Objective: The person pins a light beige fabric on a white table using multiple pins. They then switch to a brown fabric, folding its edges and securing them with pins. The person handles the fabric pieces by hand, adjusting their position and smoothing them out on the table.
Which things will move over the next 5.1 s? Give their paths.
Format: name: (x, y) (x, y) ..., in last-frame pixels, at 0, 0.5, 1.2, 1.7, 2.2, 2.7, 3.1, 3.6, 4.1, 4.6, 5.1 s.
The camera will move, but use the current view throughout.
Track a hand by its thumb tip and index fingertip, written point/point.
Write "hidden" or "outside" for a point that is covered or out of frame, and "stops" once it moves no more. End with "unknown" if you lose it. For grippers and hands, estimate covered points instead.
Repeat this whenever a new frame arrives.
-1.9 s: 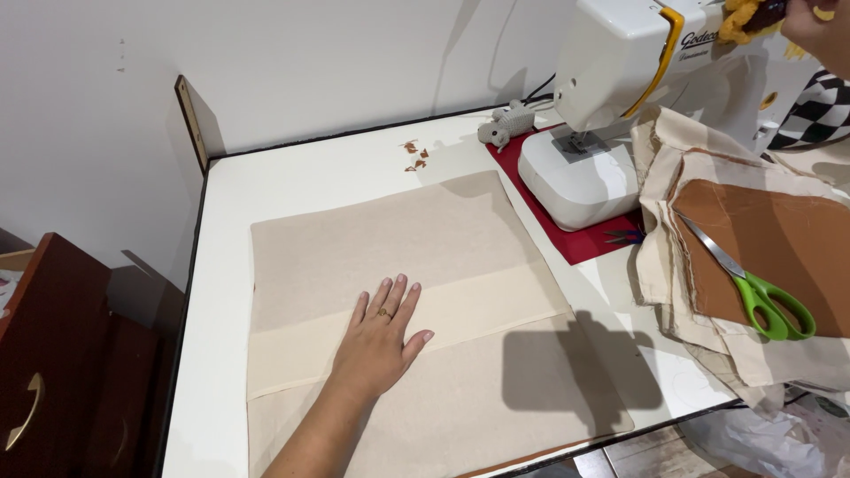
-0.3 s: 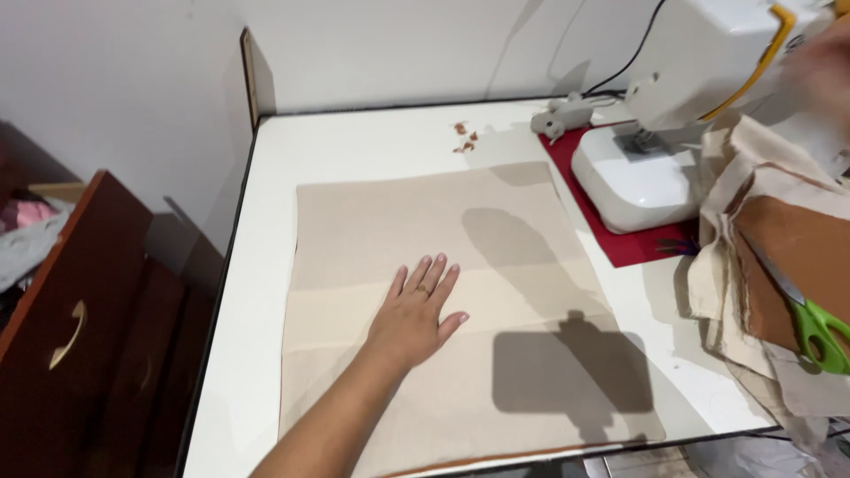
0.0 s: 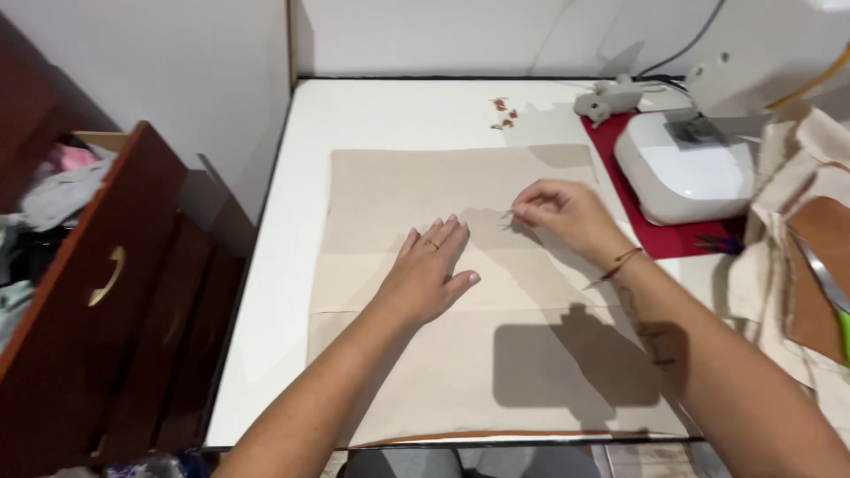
bunch of sewing pins: (509, 216) (491, 233) stops
yellow-headed sewing pin: hidden hidden (485, 255) (479, 253) (475, 252) (475, 254) (475, 252) (470, 251) (474, 254) (471, 255) (468, 257)
left hand: (477, 274)/(464, 228) (456, 299)/(456, 259) (466, 293)/(469, 259) (465, 291)/(466, 260) (465, 290)/(466, 257) (461, 296)/(463, 261) (462, 295)/(464, 263) (464, 289)/(467, 261) (463, 291)/(462, 259) (388, 287)/(375, 241) (369, 286)/(356, 234)
right hand: (517, 215)/(509, 203) (508, 233)/(502, 228) (501, 256)/(493, 251) (498, 258)/(495, 256) (489, 262)/(489, 259) (491, 267)/(490, 263) (489, 257)/(486, 251) (483, 251)/(479, 252) (488, 261)/(480, 256) (530, 267)/(524, 230) (537, 276)/(527, 228)

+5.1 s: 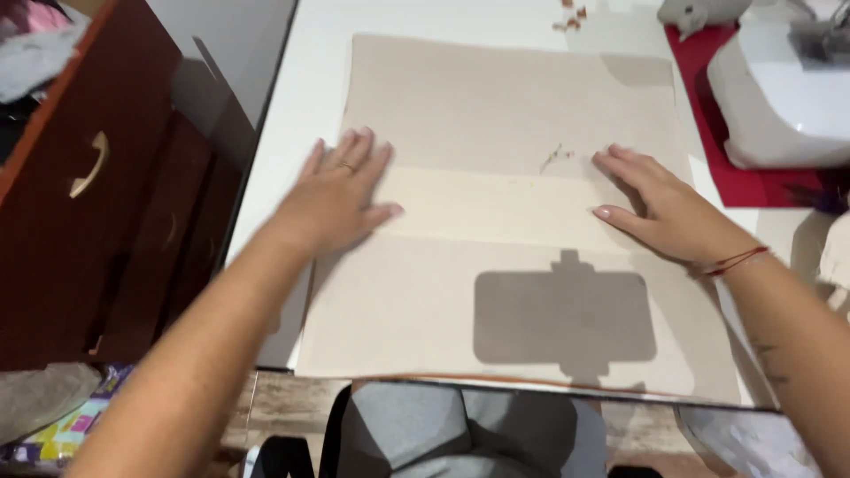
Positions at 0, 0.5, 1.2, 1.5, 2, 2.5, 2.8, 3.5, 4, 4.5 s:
red-headed sewing pin: hidden (564, 157) (546, 233) (537, 234) (533, 230) (523, 234) (527, 244) stops
red-headed sewing pin: hidden hidden hidden hidden hidden hidden hidden (565, 164) (565, 149) (425, 196)
left hand: (401, 204)/(390, 143) (515, 284)/(513, 232) (524, 273)/(518, 242) (521, 270)/(516, 237) (517, 273)/(516, 242) (469, 276)/(478, 235) (409, 225)/(400, 167) (401, 227)/(399, 172) (324, 197)/(325, 191) (335, 208)/(346, 187)
right hand: (600, 213)/(594, 156) (576, 151)/(582, 164) (568, 237)/(553, 233) (553, 234)/(551, 237) (551, 230)/(547, 227) (556, 249)/(544, 236) (609, 229)/(608, 177) (570, 173)/(569, 160) (579, 159)/(578, 161) (437, 197)/(436, 200)

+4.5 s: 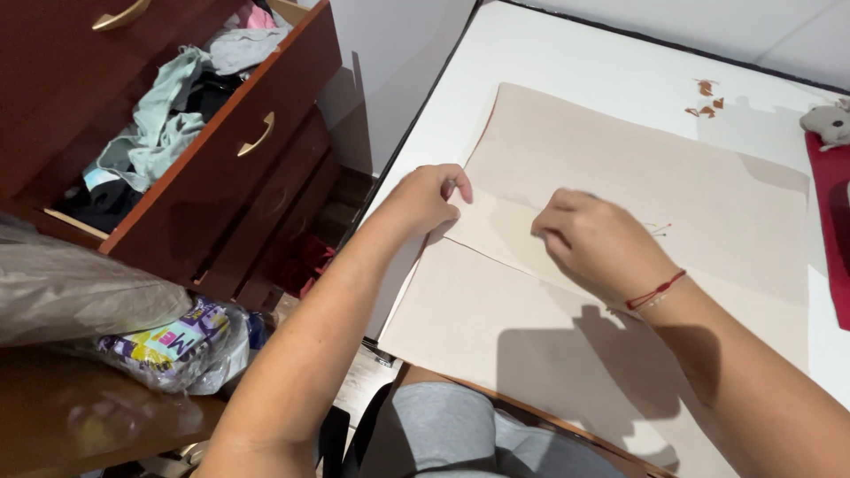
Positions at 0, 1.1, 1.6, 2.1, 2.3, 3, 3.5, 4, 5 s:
beige and brown layered fabric: (622, 271) (616, 265) (618, 267) (616, 268) (616, 268) (619, 267) (604, 284) (603, 272) (562, 284)
red-headed sewing pin: (535, 231) (492, 209) (489, 210) (495, 202) (494, 203) (493, 224) stops
red-headed sewing pin: hidden hidden hidden hidden hidden hidden hidden (658, 214) (807, 322)
left hand: (450, 220)/(465, 204) (482, 225)/(500, 200) (483, 225)/(502, 188) (479, 233)/(495, 177) (484, 233)/(500, 160) (471, 220)/(490, 189) (511, 253)/(526, 200) (517, 263)/(520, 213) (769, 305)/(808, 304)
right hand: (545, 235)/(543, 237) (499, 210)/(499, 202) (496, 213)/(495, 203) (500, 203)/(496, 198) (500, 204)/(496, 199) (506, 204)/(496, 193) (702, 312)/(734, 256) (666, 223)/(660, 205) (784, 336)/(799, 321)

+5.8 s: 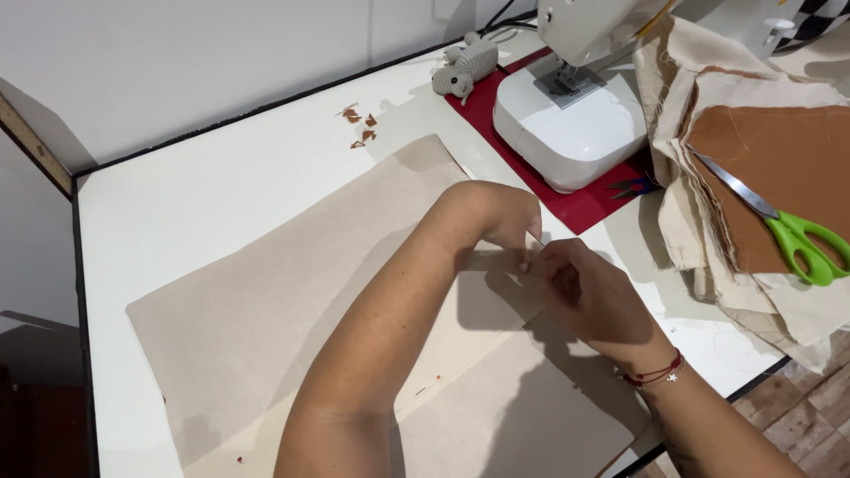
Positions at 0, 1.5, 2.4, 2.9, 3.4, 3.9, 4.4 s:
beige and brown layered fabric: (392, 352) (388, 353) (390, 354) (398, 362) (397, 389) (378, 376) (378, 376)
red-headed sewing pin: (534, 260) (522, 285) (518, 275) hidden hidden hidden (505, 287)
left hand: (514, 273)/(536, 261) (504, 275)/(534, 258) (489, 240)/(511, 227) (349, 276)/(348, 236) (318, 429)/(286, 365) (311, 413)/(284, 352) outside/(291, 413)
right hand: (543, 289)/(546, 259) (532, 302)/(528, 287) (527, 307)/(535, 272) (505, 291)/(485, 243) (498, 312)/(474, 255) (396, 280)/(388, 265) (398, 273)/(396, 261)

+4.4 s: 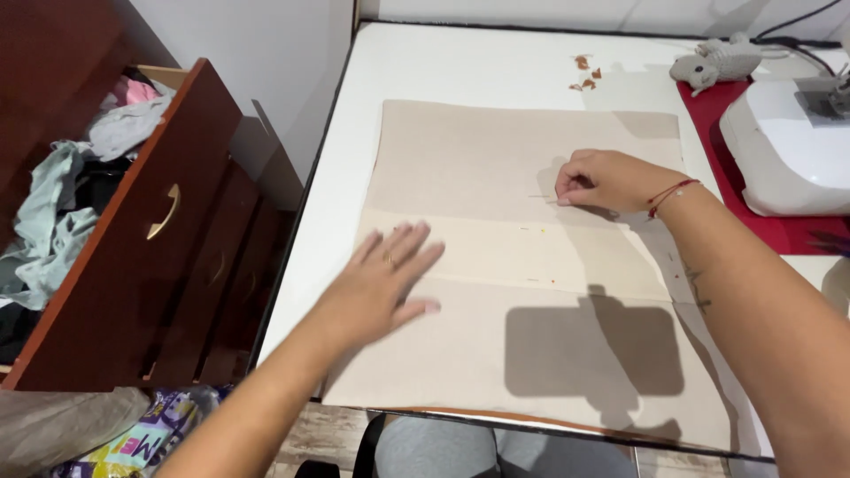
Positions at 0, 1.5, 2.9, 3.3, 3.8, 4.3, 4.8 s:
beige and brown layered fabric: (529, 252) (529, 252) (501, 272) (519, 254) (508, 252) (511, 259) (501, 264)
bunch of sewing pins: (549, 199) hidden hidden hidden (780, 298) stops
left hand: (439, 311)/(442, 250) (350, 424)/(378, 342) (330, 343)/(323, 305) (354, 325)/(387, 279) (405, 333)/(396, 270) (375, 332)/(375, 273) (314, 348)/(341, 288)
right hand: (564, 206)/(565, 197) (778, 323)/(758, 298) (475, 370)/(455, 316) (519, 359)/(528, 288) (579, 341)/(616, 281) (628, 372)/(634, 311) (697, 432)/(681, 338)

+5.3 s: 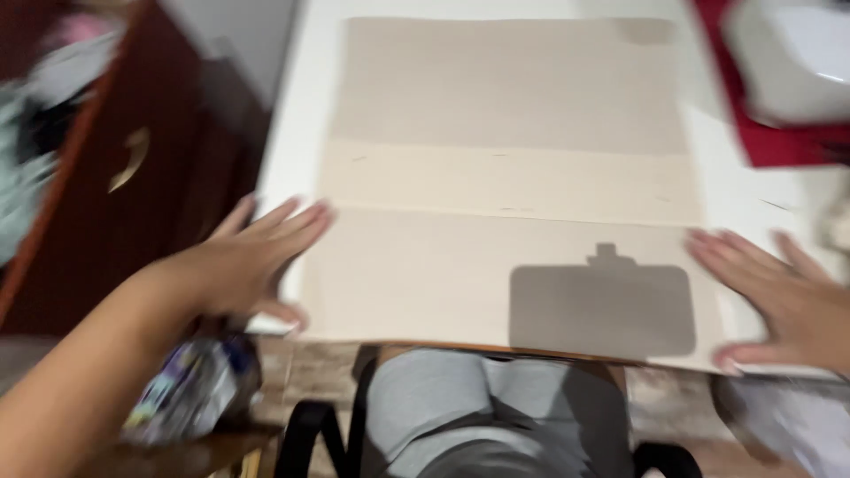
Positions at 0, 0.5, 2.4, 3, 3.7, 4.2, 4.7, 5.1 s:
beige and brown layered fabric: (507, 186) (511, 165) (539, 260) (517, 252) (540, 275) (531, 209) (546, 178) (539, 259)
left hand: (299, 330)/(327, 213) (370, 244)/(364, 179) (159, 127)/(180, 142) (397, 267)/(389, 201) (441, 153)/(440, 154) (447, 146)/(452, 157) (453, 149)/(456, 152) (453, 163)/(452, 152)
right hand: (713, 360)/(692, 242) (637, 287)/(622, 219) (843, 106)/outside (583, 325)/(574, 242) (532, 189)/(519, 158) (489, 158)/(492, 150) (473, 140)/(477, 154) (482, 155)/(482, 151)

